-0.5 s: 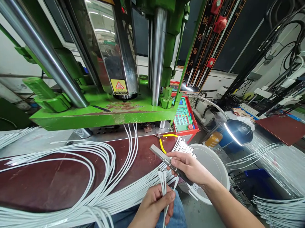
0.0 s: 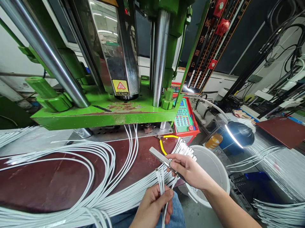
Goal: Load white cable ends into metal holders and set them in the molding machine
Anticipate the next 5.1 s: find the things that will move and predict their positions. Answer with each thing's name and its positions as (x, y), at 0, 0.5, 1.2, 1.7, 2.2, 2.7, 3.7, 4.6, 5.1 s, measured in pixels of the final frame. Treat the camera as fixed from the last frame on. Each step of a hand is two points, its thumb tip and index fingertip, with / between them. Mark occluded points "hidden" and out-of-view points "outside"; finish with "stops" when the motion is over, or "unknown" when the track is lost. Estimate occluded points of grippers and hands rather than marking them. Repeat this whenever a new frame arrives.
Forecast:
bunch of four white cables: (163, 185) (163, 182) (165, 182) (163, 183) (163, 183) (165, 180) (167, 181) (164, 181) (166, 179)
left hand: (174, 187)/(171, 202) (170, 183)/(170, 190) (170, 186)/(172, 196) (168, 186)/(169, 197) (169, 184)/(171, 195) (163, 179)/(165, 188) (165, 182)/(168, 195) (161, 175)/(163, 189) (161, 174)/(163, 183)

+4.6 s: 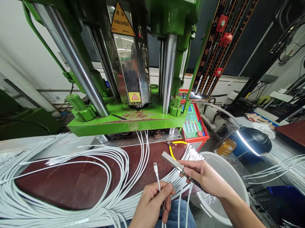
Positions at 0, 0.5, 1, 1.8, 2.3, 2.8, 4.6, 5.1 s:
flat metal holder bar: (180, 167) (180, 165) (180, 165) (179, 164) (178, 165) (167, 148) (162, 150) (162, 150)
bunch of four white cables: (175, 187) (177, 186) (179, 183) (178, 184) (177, 184) (172, 166) (164, 165) (164, 165)
bunch of four white cables: (144, 145) (144, 145) (144, 145) (144, 145) (144, 145) (144, 145) (140, 152) (149, 196)
left hand: (173, 180)/(174, 195) (173, 180)/(174, 189) (168, 181)/(173, 190) (168, 184)/(170, 197) (168, 181)/(170, 193) (156, 165)/(158, 170) (147, 156)/(155, 158) (127, 162)/(133, 179)
right hand: (182, 169)/(174, 163) (183, 167)/(175, 160) (184, 167)/(175, 160) (183, 166)/(174, 159) (182, 167)/(173, 161) (176, 153)/(168, 150) unknown

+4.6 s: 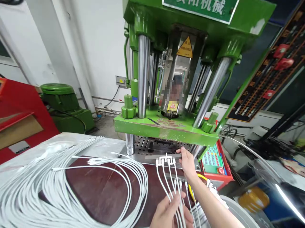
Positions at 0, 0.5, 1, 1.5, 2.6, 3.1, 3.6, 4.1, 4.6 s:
flat metal holder bar: hidden (177, 200) (174, 203) (176, 204) (219, 227) (212, 225) (242, 222) (213, 179) (179, 168)
bunch of four white cables: (168, 179) outside outside outside outside outside outside (179, 213) (112, 163)
white plastic molding runner: hidden (182, 215) (181, 218) (183, 220) outside outside hidden hidden hidden
left hand: (174, 184)/(179, 189) (163, 188)/(163, 209) (167, 188)/(168, 207) (173, 188)/(175, 206) (204, 196)/(203, 220) (197, 200)/(194, 223) outside/(233, 227) (171, 208)/(175, 218) (119, 158)/(105, 172)

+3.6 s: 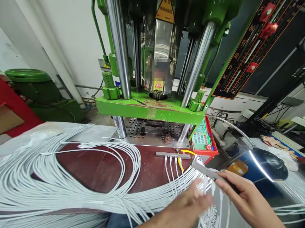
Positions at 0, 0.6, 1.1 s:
flat metal holder bar: (214, 177) (195, 150) (169, 146)
bunch of four white cables: (212, 198) (154, 161) (99, 144)
left hand: (208, 191)/(207, 181) (152, 168)/(158, 177) (108, 140)/(95, 152)
right hand: (216, 184)/(210, 175) (201, 152)/(200, 158) (173, 147)/(174, 147)

